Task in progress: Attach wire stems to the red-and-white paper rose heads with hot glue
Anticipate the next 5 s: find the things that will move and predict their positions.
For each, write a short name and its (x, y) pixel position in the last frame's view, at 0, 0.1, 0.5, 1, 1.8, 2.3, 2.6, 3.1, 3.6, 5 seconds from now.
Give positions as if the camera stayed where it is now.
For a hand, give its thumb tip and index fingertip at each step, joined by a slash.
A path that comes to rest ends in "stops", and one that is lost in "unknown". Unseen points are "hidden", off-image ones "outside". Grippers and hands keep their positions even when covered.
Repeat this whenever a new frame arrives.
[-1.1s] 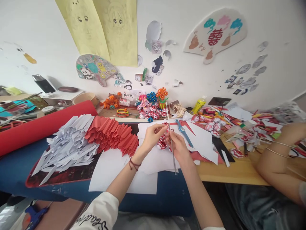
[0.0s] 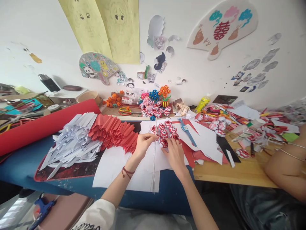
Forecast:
bundle of thin wire stems: (155, 157) (154, 157) (155, 161) (155, 160) (155, 160) (155, 159) (153, 153) (149, 143) (149, 142) hidden
red-and-white paper rose head: (164, 142) (163, 142) (164, 132) (164, 134) (164, 136) (163, 136) (169, 138) (165, 151) stops
left hand: (158, 136)/(159, 140) (157, 138)/(158, 141) (159, 141)/(160, 145) (161, 141)/(162, 144) (160, 141)/(161, 144) (160, 141)/(160, 144) (155, 134)/(157, 137) (149, 123)/(150, 126) (148, 128)/(150, 131) (127, 111)/(127, 108)
right hand: (163, 145)/(164, 140) (162, 145)/(162, 139) (168, 137)/(166, 127) (163, 138)/(160, 129) (162, 141)/(161, 130) (162, 140)/(160, 130) (168, 143)/(167, 133) (160, 148)/(160, 135) (149, 139)/(147, 146) unknown

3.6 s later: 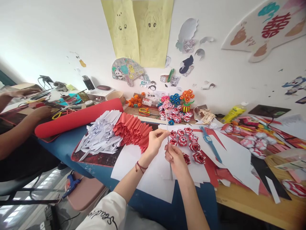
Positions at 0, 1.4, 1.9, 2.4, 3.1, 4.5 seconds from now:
bundle of thin wire stems: (169, 147) hidden hidden (178, 138) (191, 127) (178, 127)
orange and yellow scissors: (146, 111) (146, 111) (150, 112) (149, 101) (153, 132) (162, 144)
left hand: (170, 132)/(171, 135) (147, 111)/(146, 109) (150, 111)/(150, 109) (151, 99)/(148, 97) (160, 135)/(158, 136) (168, 148)/(163, 150)

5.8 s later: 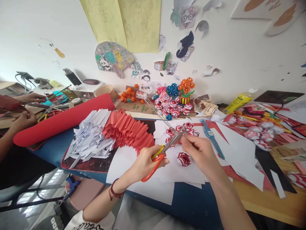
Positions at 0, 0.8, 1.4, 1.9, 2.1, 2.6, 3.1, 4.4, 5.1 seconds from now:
bundle of thin wire stems: (176, 131) (181, 132) (178, 143) (185, 130) (186, 132) (179, 138) (177, 138) (172, 120) (172, 115)
orange and yellow scissors: (161, 153) (158, 149) (150, 124) (146, 142) (151, 147) (152, 148) (152, 149) (158, 134) (159, 127)
left hand: (168, 160)/(165, 161) (165, 160)/(165, 152) (174, 128)/(162, 125) (157, 147)/(154, 142) (159, 152)/(153, 152) (161, 151)/(154, 157) (161, 150)/(151, 158) (168, 129)/(161, 143) (166, 122)/(163, 136)
right hand: (181, 137)/(186, 151) (184, 136)/(181, 146) (178, 141)/(177, 153) (189, 137)/(185, 145) (190, 138)/(186, 145) (184, 142)/(181, 150) (184, 142)/(182, 150) (179, 122)/(177, 128) (182, 119)/(180, 123)

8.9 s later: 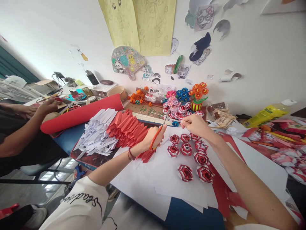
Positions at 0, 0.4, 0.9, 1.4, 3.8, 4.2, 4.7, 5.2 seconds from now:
bundle of thin wire stems: (176, 121) (178, 119) (178, 118) (178, 118) (181, 113) (185, 119) (194, 122) (219, 127)
orange and yellow scissors: (159, 132) (161, 130) (162, 127) (160, 129) (159, 124) (162, 115) (171, 119) (175, 119)
left hand: (169, 125)/(163, 140) (170, 124)/(164, 138) (171, 121)/(167, 136) (170, 123)/(163, 137) (166, 112)/(165, 125) (161, 104)/(172, 117) (171, 122)/(168, 121) (172, 125)/(169, 122)
right hand: (184, 124)/(184, 130) (185, 122)/(185, 127) (185, 122)/(186, 127) (184, 122)/(185, 128) (186, 116)/(185, 122) (190, 119)/(188, 125) (199, 124)/(195, 131) (221, 129)/(215, 137)

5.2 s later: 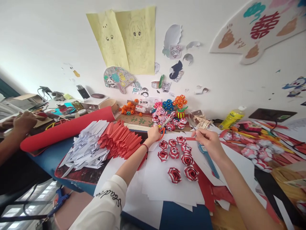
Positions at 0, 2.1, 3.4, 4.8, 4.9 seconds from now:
bundle of thin wire stems: (194, 129) (196, 140) (161, 148) (163, 153) (163, 153)
orange and yellow scissors: (164, 127) (155, 131) (149, 133) stops
left hand: (161, 132)/(158, 129) (155, 131)/(152, 130) (164, 151)/(167, 142) (164, 154)/(163, 160) (164, 154)/(163, 160)
right hand: (195, 131)/(193, 137) (197, 147)/(193, 152) (161, 153)/(159, 162) (161, 156)/(158, 164) (161, 156)/(158, 164)

